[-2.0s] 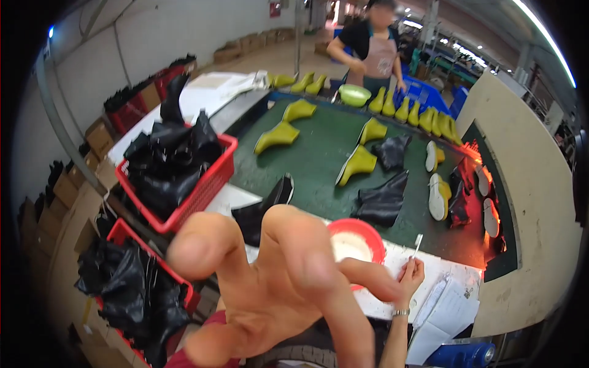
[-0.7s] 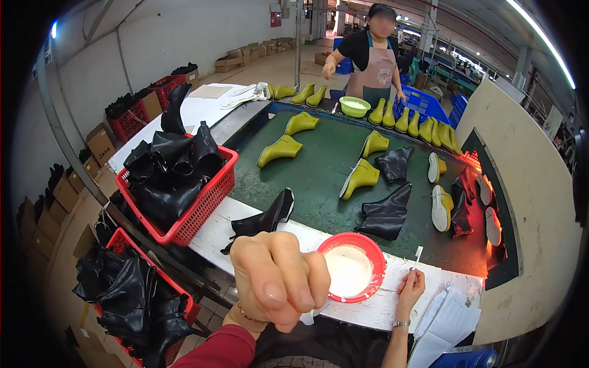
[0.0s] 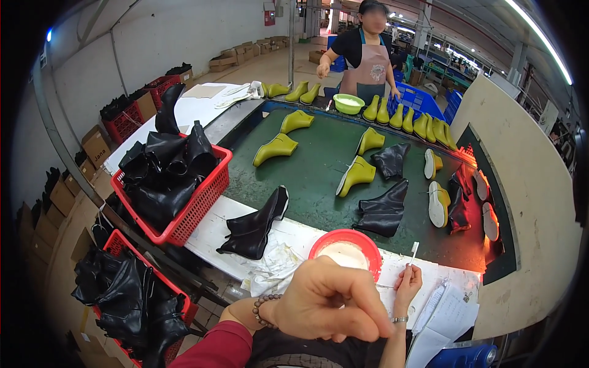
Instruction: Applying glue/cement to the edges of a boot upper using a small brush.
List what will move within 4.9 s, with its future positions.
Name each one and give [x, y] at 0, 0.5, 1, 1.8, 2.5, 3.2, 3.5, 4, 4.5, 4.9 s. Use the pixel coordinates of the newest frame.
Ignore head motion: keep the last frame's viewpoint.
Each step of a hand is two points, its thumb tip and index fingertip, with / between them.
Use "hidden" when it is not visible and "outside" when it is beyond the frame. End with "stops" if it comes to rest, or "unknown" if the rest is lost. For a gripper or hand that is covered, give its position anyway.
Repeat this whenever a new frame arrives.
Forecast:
black boot upper: [255, 227] [255, 227] [255, 227] [255, 227] [261, 216] [266, 227] stops
left hand: [368, 335]/[381, 319] [313, 175]/[317, 207] outside/[360, 320] [265, 233]/[251, 202] [263, 220]/[248, 195] [260, 223]/[251, 211] [261, 224]/[247, 212] stops

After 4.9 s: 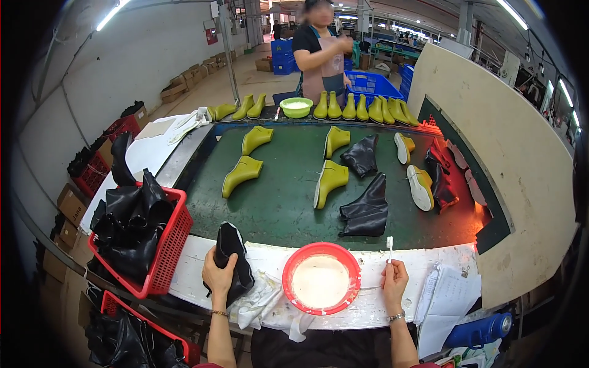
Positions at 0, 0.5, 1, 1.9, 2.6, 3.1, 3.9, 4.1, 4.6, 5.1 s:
white toothbrush: [390, 252] [386, 252] [388, 254] [354, 286] [350, 280] [331, 292] [337, 280] [347, 273] [364, 284] [325, 279]
black boot upper: [232, 261] [229, 264] [229, 263] [239, 284] [283, 317] [269, 318] [244, 275] [249, 273] [239, 254] [280, 274]
left hand: [231, 256]/[215, 248] [228, 259]/[211, 250] [227, 257]/[211, 250] [228, 273]/[230, 264] [277, 302]/[279, 296] [259, 300]/[259, 287] [251, 309]/[219, 263] [250, 311]/[235, 267] [222, 297]/[222, 266] [258, 304]/[258, 278]
right hand: [389, 264]/[386, 265] [384, 266]/[382, 265] [387, 266]/[384, 265] [366, 290]/[366, 285] [358, 281]/[357, 274] [339, 293]/[341, 285] [349, 278]/[354, 277] [355, 279]/[360, 276] [373, 288]/[375, 285] [335, 287]/[335, 277]

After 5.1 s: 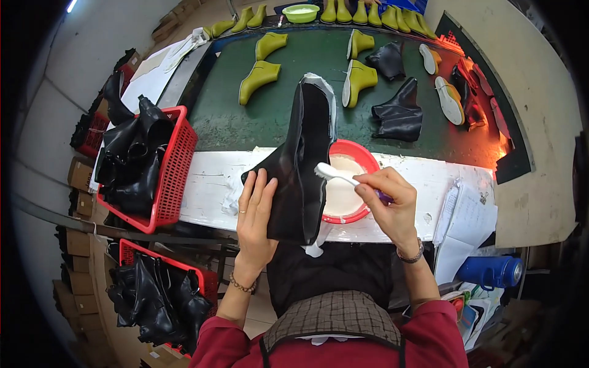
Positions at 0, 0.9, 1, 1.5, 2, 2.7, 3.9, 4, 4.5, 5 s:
white toothbrush: [348, 179] [356, 175] [361, 162] [332, 220] [336, 183] [353, 176] [303, 177] [305, 178] [360, 186] [402, 154]
black boot upper: [296, 170] [299, 172] [303, 174] [277, 162] [274, 178] [277, 216] [326, 240] [324, 235] [284, 218] [282, 116]
left hand: [273, 212]/[272, 179] [283, 217]/[258, 185] [282, 216]/[260, 184] [267, 192]/[254, 160] [259, 208]/[256, 180] [227, 230]/[230, 211] [274, 241]/[284, 229] [269, 240]/[280, 222] [234, 232]/[240, 218] [263, 142]/[266, 130]
right hand: [360, 189]/[359, 177] [365, 182]/[365, 176] [369, 172]/[370, 163] [349, 221]/[347, 209] [350, 190]/[351, 181] [369, 180]/[367, 169] [325, 173]/[318, 164] [327, 172]/[320, 161] [368, 187]/[366, 178] [402, 164]/[397, 164]

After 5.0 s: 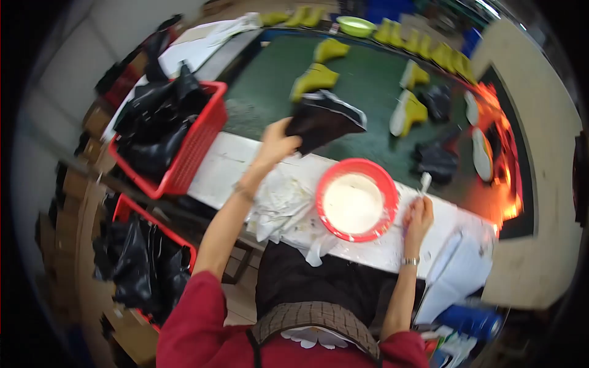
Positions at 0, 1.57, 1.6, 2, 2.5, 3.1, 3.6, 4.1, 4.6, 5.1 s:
white toothbrush: [422, 190] [425, 194] [425, 193] [421, 191] [393, 186] [386, 216] [395, 213] [377, 212] [353, 189] [299, 203]
black boot upper: [322, 121] [361, 115] stops
black boot upper: hidden [172, 106] [171, 105] [139, 60] [251, 181] [255, 176] [266, 203] [288, 224] [305, 173] [299, 120]
left hand: [297, 141]/[302, 131] [175, 96]/[172, 88] [172, 98]/[169, 90] [135, 46]/[142, 40] [218, 183]/[229, 188] [270, 173]/[260, 128] [262, 185]/[287, 185] [285, 200]/[306, 193] [289, 166]/[298, 113] [289, 135]/[281, 97]
right hand: [420, 200]/[415, 199] [426, 204]/[421, 216] [425, 203]/[420, 215] [421, 202]/[417, 212] [408, 191]/[407, 186] [396, 224]/[399, 218] [403, 221]/[404, 217] [385, 217]/[391, 208] [352, 213]/[365, 191] [309, 214]/[310, 200]

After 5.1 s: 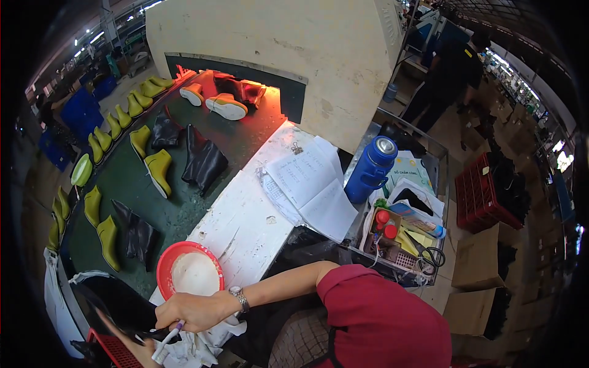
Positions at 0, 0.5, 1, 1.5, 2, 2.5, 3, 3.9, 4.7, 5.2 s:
white toothbrush: [168, 339] [175, 254] [208, 255] [172, 256] [189, 297] [192, 266] [176, 269] [167, 281] [157, 290] [181, 266]
black boot upper: [115, 304] [118, 338] [124, 335] [149, 314] [119, 315] [118, 326] [167, 335] [187, 327] [189, 326] [175, 334]
left hand: [122, 319]/[98, 305] [164, 349]/[131, 343] [174, 341]/[139, 339] [192, 333]/[155, 327] [160, 320]/[129, 317] [161, 347]/[154, 345] outside/[167, 351] outside/[175, 339] [205, 364]/[183, 337] outside/[171, 347]
right hand: [179, 335]/[167, 330] [186, 260]/[179, 245] [217, 252]/[214, 248] [183, 256]/[178, 250] [197, 287]/[186, 284] [198, 259]/[197, 255] [182, 264]/[175, 258] [172, 271]/[165, 269] [162, 281]/[154, 278] [184, 261]/[179, 258]

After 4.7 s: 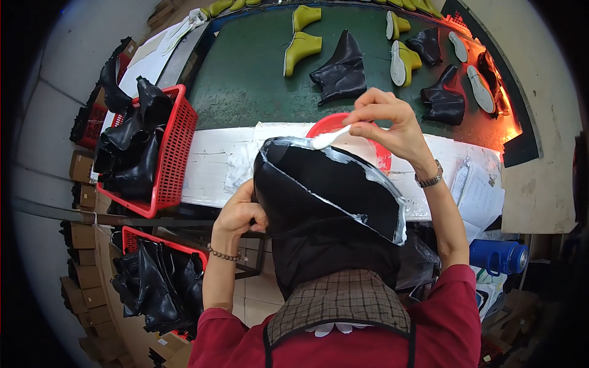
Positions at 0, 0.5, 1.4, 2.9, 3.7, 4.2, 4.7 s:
white toothbrush: [336, 135] [371, 145] [386, 172] [374, 150] [375, 149] [350, 161] [350, 124]
black boot upper: [322, 191] [305, 184] [306, 14] [342, 26] stops
black boot upper: [154, 103] [154, 103] [154, 103] [253, 151] [281, 187] [267, 175] [255, 168]
left hand: [263, 221]/[278, 183] [246, 218]/[257, 178] [299, 29]/[299, 27] [257, 164]/[221, 134] [266, 158]/[265, 151] [236, 150]/[235, 150] [227, 147]/[226, 143]
right hand: [352, 136]/[349, 125] [380, 145]/[379, 138] [393, 153]/[392, 169] [388, 155]/[389, 154] [392, 149]/[394, 142] [363, 166]/[363, 156] [367, 131]/[365, 124]

